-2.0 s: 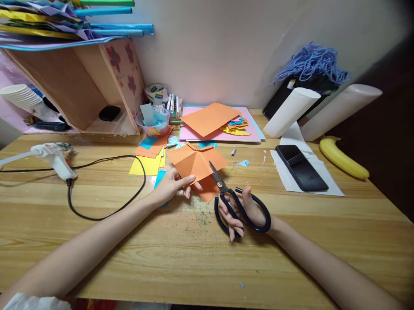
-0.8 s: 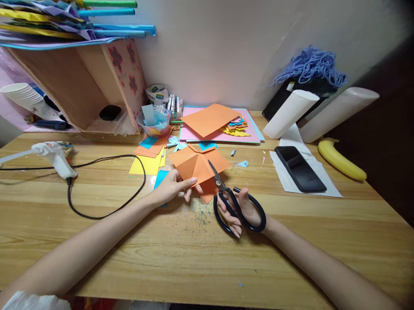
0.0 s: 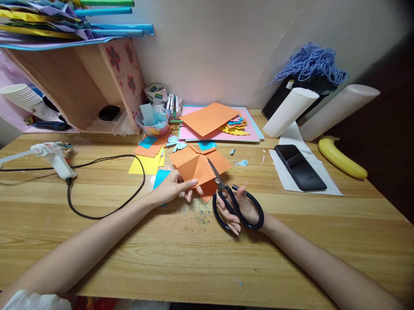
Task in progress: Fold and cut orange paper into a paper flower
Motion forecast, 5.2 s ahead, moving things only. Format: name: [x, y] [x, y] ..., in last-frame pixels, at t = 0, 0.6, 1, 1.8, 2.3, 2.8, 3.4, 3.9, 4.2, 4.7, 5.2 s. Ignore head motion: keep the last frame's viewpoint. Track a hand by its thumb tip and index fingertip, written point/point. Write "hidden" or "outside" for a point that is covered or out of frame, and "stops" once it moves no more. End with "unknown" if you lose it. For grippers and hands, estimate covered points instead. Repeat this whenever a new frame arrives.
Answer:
folded orange paper flower: [200, 165] [200, 167] [200, 167] [200, 166] [194, 160] [187, 208] [211, 167] [200, 171] [177, 163] [173, 168] [195, 182]
black-handled scissors: [226, 194] [227, 194] [226, 194] [229, 194] [236, 196] [252, 173] [257, 170] [244, 178] [246, 174] [228, 190] [240, 179]
left hand: [199, 181]/[200, 194] [200, 184]/[201, 195] [201, 184]/[201, 196] [195, 183]/[194, 192] [185, 165]/[183, 172] [182, 188]/[197, 184] [184, 159]/[206, 166] [211, 191]/[213, 177] [187, 171]/[191, 174] [183, 175]/[187, 171] [193, 185]/[197, 177]
right hand: [242, 186]/[222, 208] [245, 185]/[223, 208] [241, 188]/[224, 208] [245, 186]/[228, 208] [262, 182]/[232, 211] [241, 177]/[240, 179] [232, 173]/[241, 171] [219, 186]/[231, 181] [232, 181]/[234, 176] [221, 198]/[232, 194] [222, 182]/[229, 185]

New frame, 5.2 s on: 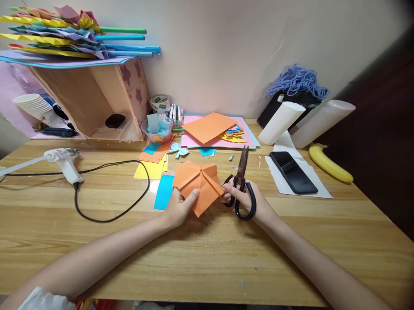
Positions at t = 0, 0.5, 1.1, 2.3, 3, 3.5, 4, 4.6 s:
folded orange paper flower: [199, 185] [207, 180] [196, 169] [174, 160] stops
black-handled scissors: [240, 183] [247, 181] [233, 175] [215, 196] [214, 194] stops
left hand: [197, 188]/[200, 181] [207, 194]/[209, 177] [198, 172]/[195, 161] [176, 150]/[179, 151] [177, 152]/[179, 153] [177, 153]/[180, 153] [177, 154]/[179, 152] [174, 153]/[177, 150]
right hand: [224, 185]/[230, 188] [225, 181]/[235, 182] [213, 171]/[223, 173] [215, 197]/[209, 207] [216, 194]/[207, 207] [217, 195]/[207, 208] [215, 196]/[208, 208] [210, 195]/[211, 205]

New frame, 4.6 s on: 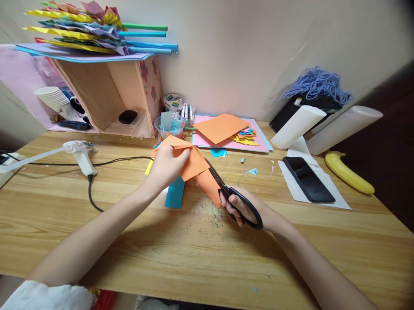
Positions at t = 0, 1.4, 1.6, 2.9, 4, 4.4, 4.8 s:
folded orange paper flower: [188, 158] [191, 164] [192, 164] [194, 166] [195, 166] [190, 150] [210, 201]
black-handled scissors: [228, 194] [228, 197] [228, 197] [228, 197] [228, 196] [238, 185] [253, 173]
left hand: [190, 151]/[191, 149] [194, 158]/[195, 157] [195, 159]/[195, 159] [197, 159]/[198, 157] [199, 159]/[198, 157] [201, 152]/[196, 147] [206, 201]/[218, 187]
right hand: [228, 196]/[225, 206] [232, 197]/[225, 210] [233, 196]/[225, 211] [233, 195]/[224, 208] [228, 195]/[225, 206] [267, 183]/[230, 194] [238, 173]/[239, 180]

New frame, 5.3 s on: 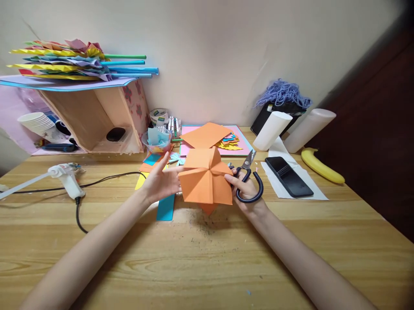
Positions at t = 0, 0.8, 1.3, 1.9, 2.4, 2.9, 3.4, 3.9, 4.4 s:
folded orange paper flower: [206, 177] [196, 187] [218, 170] [183, 166] [181, 166] [182, 167] [184, 169] stops
black-handled scissors: [245, 174] [236, 177] [247, 179] [211, 200] [208, 204] stops
left hand: [170, 155]/[191, 169] [184, 183]/[189, 179] [206, 188]/[204, 191] [185, 168]/[183, 158] [183, 170]/[182, 163] stops
right hand: [226, 176]/[234, 174] [217, 183]/[223, 180] [221, 176]/[233, 177] [218, 191]/[201, 213] [217, 188]/[202, 218] [216, 187]/[202, 217] [212, 191]/[202, 217] [211, 192]/[202, 216] [209, 195]/[202, 215]

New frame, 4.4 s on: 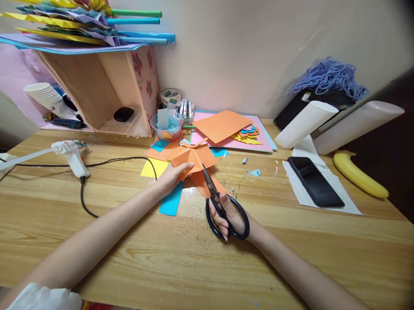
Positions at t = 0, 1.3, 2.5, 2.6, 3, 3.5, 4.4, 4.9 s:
folded orange paper flower: [193, 161] [196, 167] [197, 168] [196, 168] [196, 168] [195, 165] [211, 218] [205, 210]
black-handled scissors: [218, 202] [219, 200] [219, 199] [220, 198] [219, 199] [219, 199] [278, 173] [249, 178]
left hand: [195, 163]/[196, 152] [197, 169]/[198, 159] [200, 174]/[202, 164] [200, 176]/[203, 165] [200, 176]/[202, 167] [198, 170]/[200, 164] [192, 226]/[208, 213] [206, 187]/[204, 176]
right hand: [223, 192]/[210, 212] [232, 190]/[212, 213] [233, 190]/[211, 213] [234, 189]/[212, 213] [228, 192]/[210, 212] [225, 193]/[211, 211] [259, 165]/[261, 176] [225, 192]/[234, 190]

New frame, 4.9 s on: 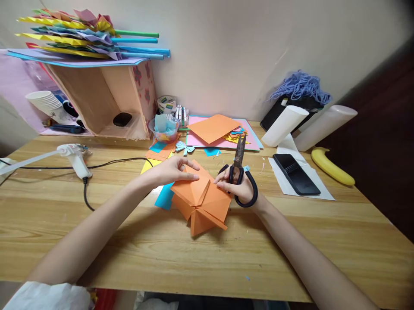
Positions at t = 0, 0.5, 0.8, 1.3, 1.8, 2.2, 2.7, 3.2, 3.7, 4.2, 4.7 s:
folded orange paper flower: [201, 201] [213, 154] [202, 168] [208, 163] [196, 161] [206, 165] [176, 155] [168, 151] stops
black-handled scissors: [237, 171] [256, 169] [239, 177] [228, 184] [234, 179] [243, 176] [221, 180] [214, 194] stops
left hand: [201, 180]/[199, 172] [214, 184]/[213, 194] [218, 180]/[218, 172] [209, 172]/[208, 164] [200, 163]/[193, 152] [209, 169]/[206, 158] [191, 152]/[185, 147] [184, 147]/[178, 142] [186, 150]/[180, 145] [187, 151]/[183, 147] [187, 152]/[182, 149]
right hand: [217, 184]/[225, 182] [236, 164]/[246, 167] [221, 173]/[228, 175] [210, 182]/[214, 183] [211, 180]/[217, 181] [223, 172]/[230, 181] [226, 166]/[211, 188] [229, 182]/[209, 210] [227, 186]/[209, 212] stops

